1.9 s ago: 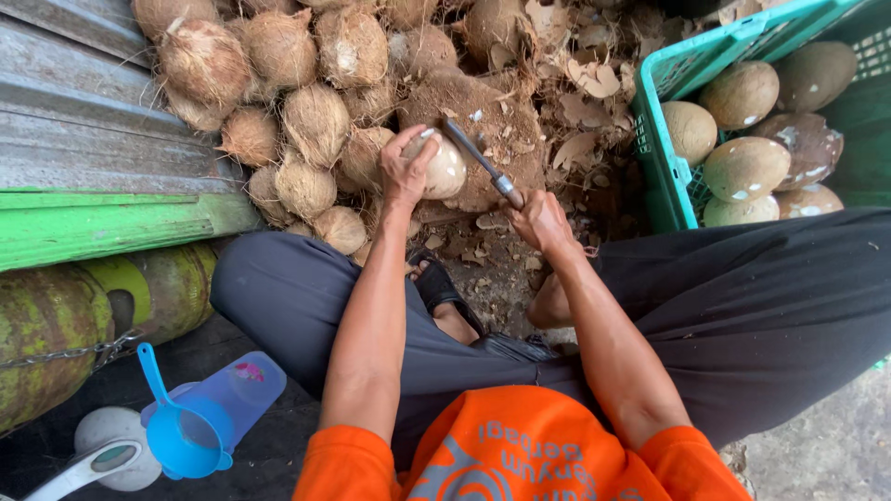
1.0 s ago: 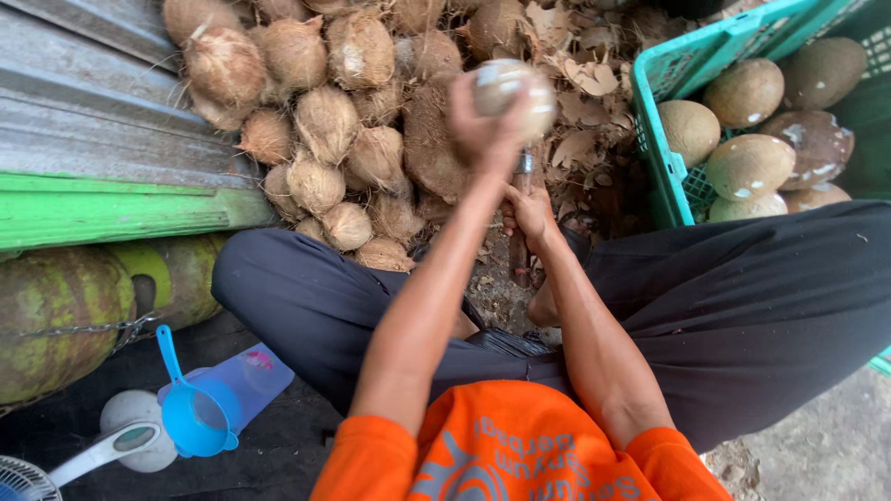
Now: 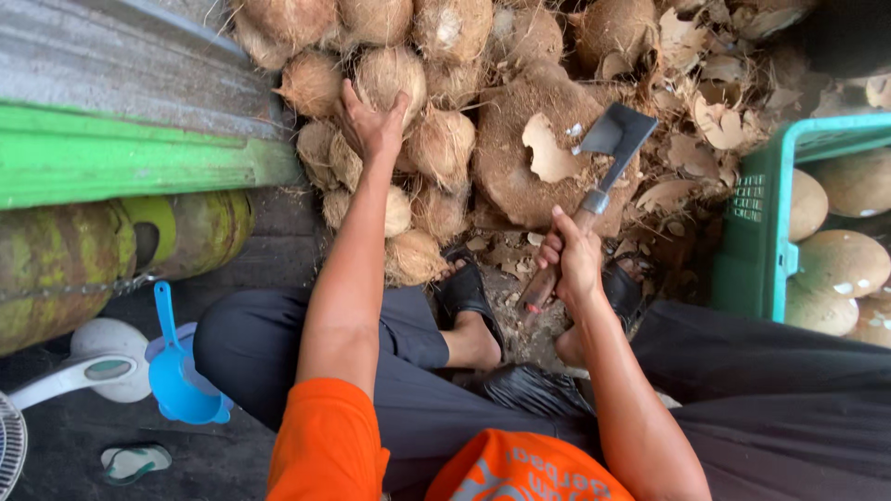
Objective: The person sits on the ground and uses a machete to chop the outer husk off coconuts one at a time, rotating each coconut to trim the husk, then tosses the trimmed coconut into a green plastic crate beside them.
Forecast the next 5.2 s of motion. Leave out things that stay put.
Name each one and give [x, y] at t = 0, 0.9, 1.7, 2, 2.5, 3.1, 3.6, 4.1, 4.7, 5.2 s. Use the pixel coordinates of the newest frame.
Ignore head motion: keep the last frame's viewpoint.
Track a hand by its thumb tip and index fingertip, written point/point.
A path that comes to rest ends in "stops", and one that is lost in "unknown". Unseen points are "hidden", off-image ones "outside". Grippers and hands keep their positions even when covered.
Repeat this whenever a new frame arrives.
machete with wooden handle: [593, 203] [599, 203] [620, 196] [666, 195] [705, 217] [577, 233] [571, 227] [566, 222] [581, 214] [631, 201]
pale fibrous coconut: [388, 84] [394, 107] [509, 151] [528, 159] [536, 165] [517, 164] [512, 161] [498, 147] [487, 172] [514, 169]
left hand: [404, 88]/[343, 76] [428, 118]/[357, 76] [518, 191]/[498, 100] [519, 204]/[512, 115] [518, 206]/[519, 110] [516, 198]/[509, 108] [499, 206]/[501, 115] [512, 184]/[459, 109] [501, 165]/[461, 109] [506, 128]/[481, 127]
right hand: [557, 209]/[559, 230] [568, 232]/[570, 249] [594, 217]/[599, 218] [623, 221]/[624, 234] [629, 230]/[620, 253] [561, 235]/[563, 257] [549, 249]/[553, 260] [545, 241]/[548, 253] [564, 240]/[573, 251] [597, 222]/[605, 242]

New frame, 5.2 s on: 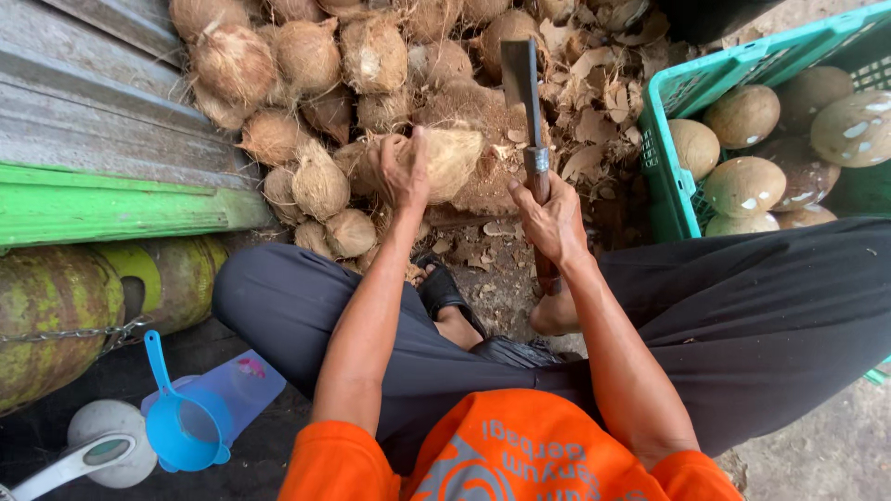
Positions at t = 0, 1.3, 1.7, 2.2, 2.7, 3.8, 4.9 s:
machete with wooden handle: [536, 160] [565, 139] [505, 208] [553, 167] [602, 144] [541, 143] [536, 138]
pale fibrous coconut: [441, 163] [454, 167] [448, 168] [454, 159] [461, 157] [445, 172] [444, 170]
left hand: [427, 131]/[408, 138] [423, 148]/[430, 148] [416, 133]/[411, 146] [436, 124]/[443, 137] [447, 122]/[448, 130] [463, 145]/[435, 138] [461, 179]/[431, 124]
right hand: [514, 184]/[526, 201] [518, 178]/[522, 201] [494, 230]/[504, 243] [525, 199]/[533, 220] [547, 186]/[555, 212] [530, 174]/[536, 187] [452, 208]/[462, 202]

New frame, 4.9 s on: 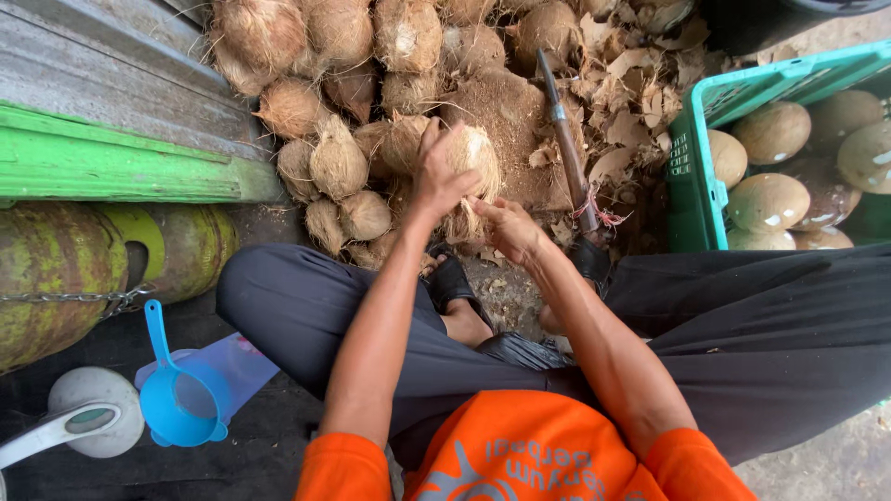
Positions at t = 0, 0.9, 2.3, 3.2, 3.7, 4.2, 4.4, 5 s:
machete with wooden handle: [565, 136] [565, 136] [565, 136] [570, 210] [652, 146] [539, 200] [591, 179] [566, 193]
left hand: [482, 174]/[456, 115] [484, 147]/[461, 133] [491, 166]/[452, 123] [469, 123]/[447, 135] [470, 113]/[453, 129] [463, 112]/[459, 133] stops
right hand: [469, 202]/[477, 197] [478, 232]/[485, 233] [607, 49]/[663, 2] [570, 235]/[590, 232] [626, 176]/[645, 175] [533, 213]/[536, 214] [562, 205]/[566, 207] [532, 196]/[540, 209]

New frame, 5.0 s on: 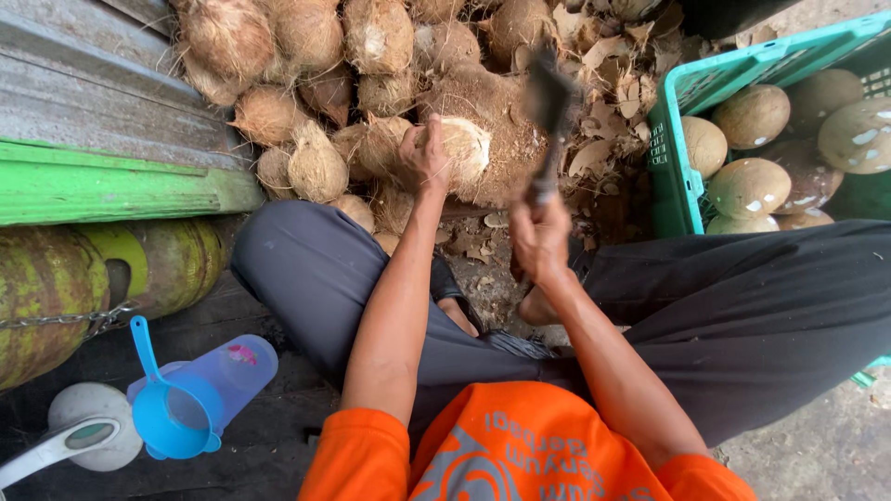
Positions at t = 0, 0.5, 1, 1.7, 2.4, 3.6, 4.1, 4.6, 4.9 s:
machete with wooden handle: [543, 184] [508, 189] [509, 180] [513, 187] [522, 186] [531, 175] [510, 179] [517, 192] [528, 187]
left hand: [431, 109]/[433, 132] [432, 109]/[431, 134] [433, 115]/[432, 136] [433, 119]/[433, 129] [435, 112]/[431, 134] [422, 103]/[436, 122] [423, 107]/[436, 128] [440, 127]/[438, 133] [457, 119]/[451, 107]
right hand: [508, 189]/[516, 202] [490, 203]/[499, 214] [494, 198]/[506, 204] [503, 194]/[510, 198] [508, 211]/[520, 208] [499, 187]/[507, 208] [497, 197]/[496, 209] [501, 206]/[516, 226] [509, 206]/[523, 226]

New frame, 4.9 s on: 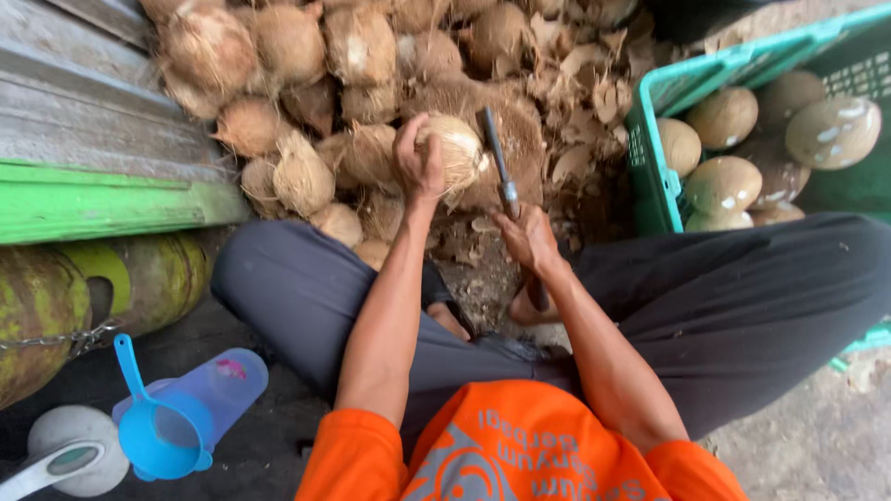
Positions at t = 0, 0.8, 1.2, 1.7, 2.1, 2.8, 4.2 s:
machete with wooden handle: [508, 192] [538, 176] [501, 186] [501, 187] [520, 173] [521, 184] [523, 177]
left hand: [435, 126]/[429, 114] [424, 113]/[429, 127] [427, 122]/[428, 133] [428, 124]/[433, 130] [437, 128]/[439, 130] [425, 123]/[429, 128] [415, 119]/[422, 139]
right hand: [490, 211]/[505, 230] [498, 188]/[507, 215] [489, 199]/[493, 212] [489, 208]/[502, 225] [503, 192]/[511, 198] [493, 187]/[505, 204] [491, 197]/[498, 215]

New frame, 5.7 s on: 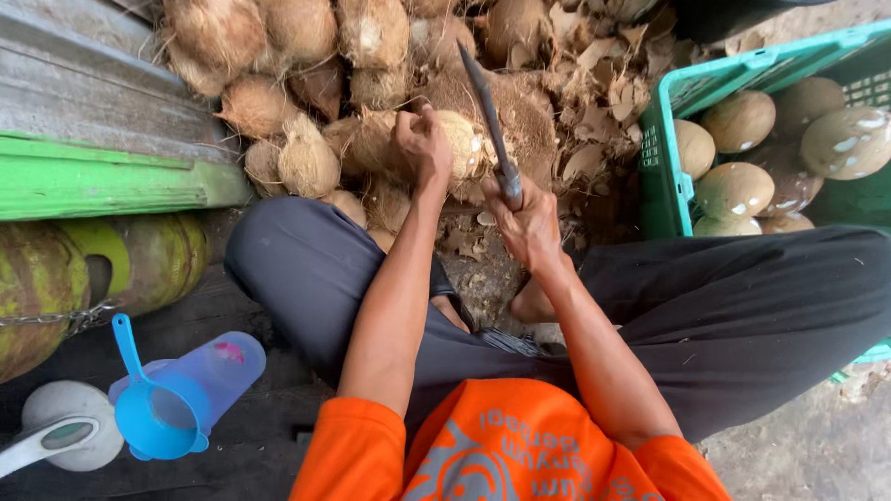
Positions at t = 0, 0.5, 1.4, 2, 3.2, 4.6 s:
machete with wooden handle: [508, 175] [520, 175] [539, 165] [595, 150] [514, 180] [519, 194]
left hand: [426, 105]/[428, 127] [428, 107]/[429, 127] [441, 111]/[436, 117] [444, 106]/[447, 116] [447, 116]/[454, 121] [461, 136]/[422, 118]
right hand: [493, 199]/[501, 205] [502, 190]/[511, 206] [521, 187]/[527, 196] [549, 179]/[553, 215] [504, 204]/[507, 222] [503, 218]/[514, 229]

